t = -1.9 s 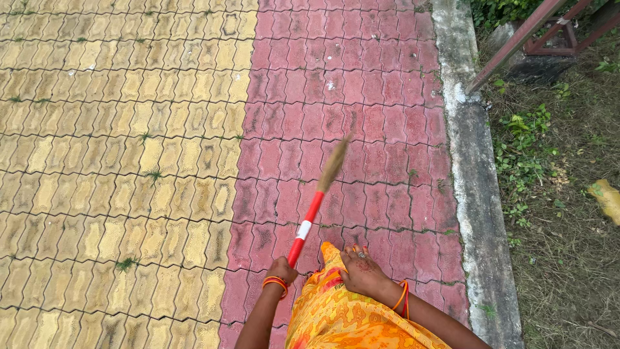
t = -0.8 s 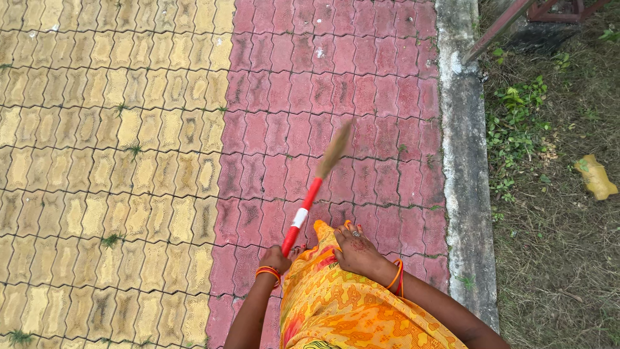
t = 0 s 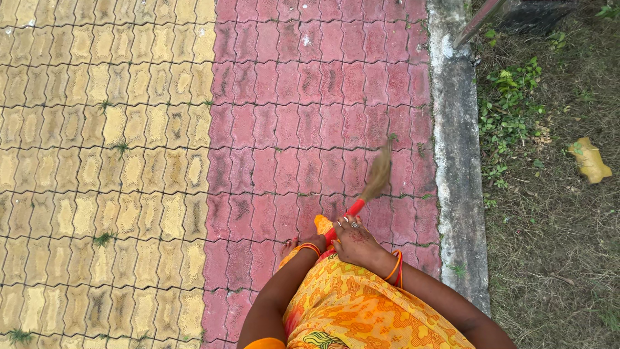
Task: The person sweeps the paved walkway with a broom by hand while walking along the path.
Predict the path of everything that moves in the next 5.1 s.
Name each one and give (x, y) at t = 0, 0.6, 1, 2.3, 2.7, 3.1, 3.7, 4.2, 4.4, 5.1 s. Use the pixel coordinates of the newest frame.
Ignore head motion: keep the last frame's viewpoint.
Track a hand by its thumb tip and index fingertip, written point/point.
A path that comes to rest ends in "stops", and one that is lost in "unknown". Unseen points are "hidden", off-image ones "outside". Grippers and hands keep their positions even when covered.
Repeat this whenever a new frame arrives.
grass broom with red handle: (358, 205) (256, 156) (301, 160) (297, 147) (265, 117) (224, 120) (325, 139) (225, 105) (259, 119) (276, 115)
left hand: (332, 248)/(321, 239) (272, 220)/(268, 226) (298, 213)/(285, 199) (278, 193)/(270, 193) (241, 188)/(238, 187) (235, 171)/(233, 174) (293, 184)/(281, 183) (241, 163)/(237, 168) (267, 171)/(264, 170) (260, 186)/(252, 185)
right hand: (336, 243)/(338, 222) (336, 235)/(338, 213) (325, 218)/(329, 199) (280, 192)/(288, 176) (278, 181)/(283, 163) (291, 174)/(295, 158) (296, 166)/(299, 152) (307, 169)/(311, 153) stops

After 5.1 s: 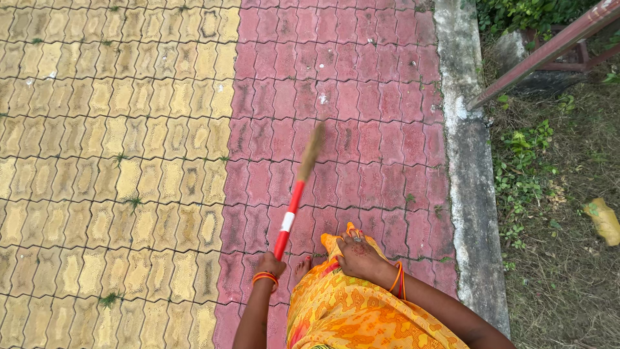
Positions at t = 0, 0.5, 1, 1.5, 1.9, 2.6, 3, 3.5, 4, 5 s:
grass broom with red handle: (299, 187) (311, 192) (347, 195) (264, 181) (333, 185) (238, 143) (309, 175) (258, 136) (289, 149) (287, 129)
left hand: (282, 264)/(273, 260) (315, 249)/(309, 244) (316, 257)/(309, 251) (288, 228)/(282, 230) (316, 242)/(308, 232) (254, 194)/(249, 195) (289, 222)/(284, 216) (243, 206)/(239, 204) (285, 200)/(278, 198) (289, 182)/(284, 179)
right hand: (339, 259)/(342, 241) (345, 253)/(346, 233) (356, 244)/(356, 225) (354, 238)/(354, 217) (338, 225)/(338, 208) (313, 210)/(317, 194) (295, 208)/(299, 190) (286, 198)/(293, 178) (290, 179)/(296, 161) (311, 171)/(317, 156)

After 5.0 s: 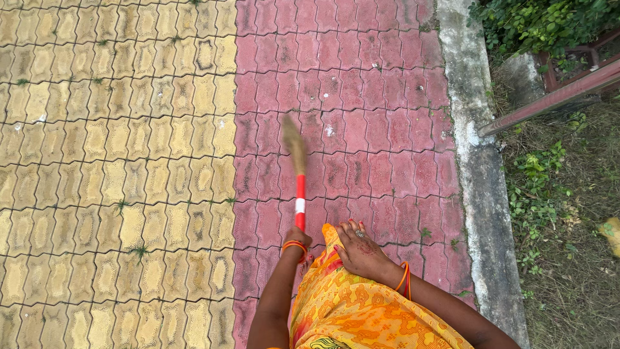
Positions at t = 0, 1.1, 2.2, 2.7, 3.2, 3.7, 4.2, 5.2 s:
grass broom with red handle: (300, 180) (344, 182) (293, 147) (381, 185) (301, 124) (363, 183) (315, 144) (327, 146)
left hand: (306, 239)/(301, 233) (333, 239)/(324, 232) (310, 198)/(303, 205) (344, 232)/(334, 224) (305, 188)/(300, 190) (345, 226)/(338, 219) (297, 209)/(289, 206) (297, 200)/(291, 192)
right hand: (337, 249)/(341, 227) (366, 237)/(365, 218) (365, 223)/(368, 204) (363, 217)/(366, 199) (366, 218)/(370, 201) (357, 216)/(361, 198) (347, 213)/(350, 194) (305, 189)/(308, 171)

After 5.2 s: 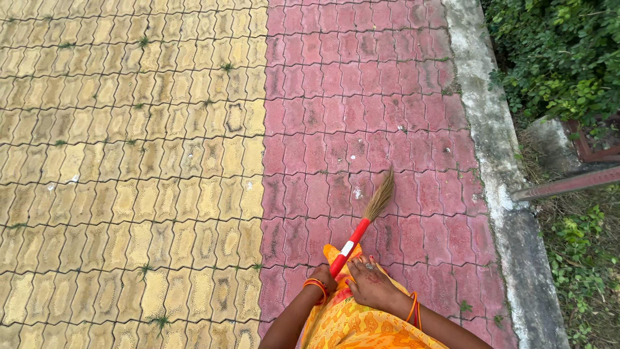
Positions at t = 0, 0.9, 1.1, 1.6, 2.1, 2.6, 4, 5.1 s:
grass broom with red handle: (364, 224) (328, 196) (379, 207) (342, 174) (329, 185) (380, 185) (336, 166) (328, 149)
left hand: (335, 283)/(327, 273) (332, 248)/(325, 246) (370, 251)/(359, 249) (337, 245)/(327, 243) (342, 232)/(336, 231) (353, 238)/(341, 220) (324, 233)/(315, 230) (301, 207)/(295, 203)
right hand: (350, 284)/(352, 261) (369, 255)/(369, 234) (377, 248)/(375, 229) (391, 235)/(387, 214) (397, 230)/(394, 215) (387, 227)/(384, 212) (382, 222)/(380, 205) (339, 192)/(340, 177)

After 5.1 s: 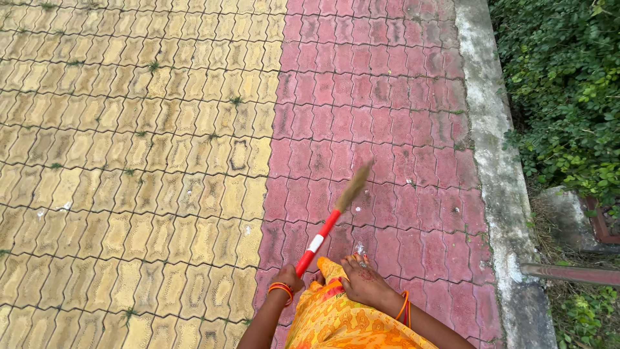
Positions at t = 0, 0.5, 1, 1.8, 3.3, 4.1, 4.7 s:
grass broom with red handle: (334, 215) (292, 201) (345, 230) (319, 206) (378, 196) (289, 153) (348, 172)
left hand: (300, 279)/(294, 271) (293, 256)/(289, 253) (309, 280)/(302, 269) (317, 259)/(308, 252) (359, 234)/(345, 231) (295, 197)/(289, 198) (318, 220)/(313, 205)
right hand: (343, 281)/(345, 259) (327, 267)/(332, 240) (315, 260)/(316, 233) (333, 241)/(333, 218) (360, 213)/(360, 194) (355, 204)/(358, 186) (357, 202)/(356, 183)

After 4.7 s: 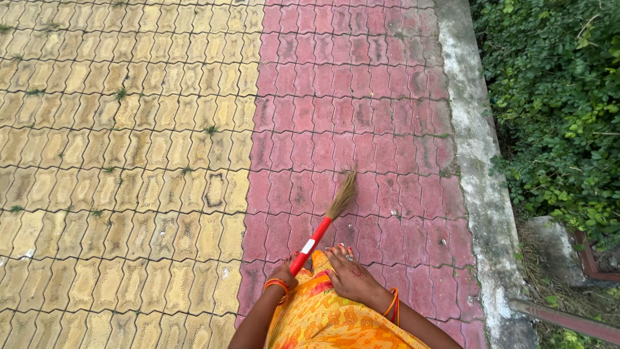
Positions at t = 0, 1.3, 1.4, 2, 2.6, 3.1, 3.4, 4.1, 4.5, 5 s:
grass broom with red handle: (325, 222) (273, 194) (253, 183) (304, 187) (298, 168) (287, 169) (346, 191) (243, 136) (310, 160) (288, 142)
left hand: (294, 279)/(290, 259) (237, 258)/(231, 252) (230, 252)/(223, 249) (299, 234)/(292, 230) (280, 232)/(273, 229) (293, 217)/(287, 215) (323, 222)/(315, 222) (254, 188)/(247, 188) (302, 208)/(296, 204) (266, 199)/(254, 202)
right hand: (331, 274)/(330, 250) (286, 246)/(291, 224) (286, 243)/(290, 224) (301, 224)/(301, 205) (316, 215)/(315, 197) (326, 211)/(325, 193) (319, 201)/(318, 185) (311, 193)/(314, 176) (307, 190)/(310, 174) (298, 181)/(301, 166)

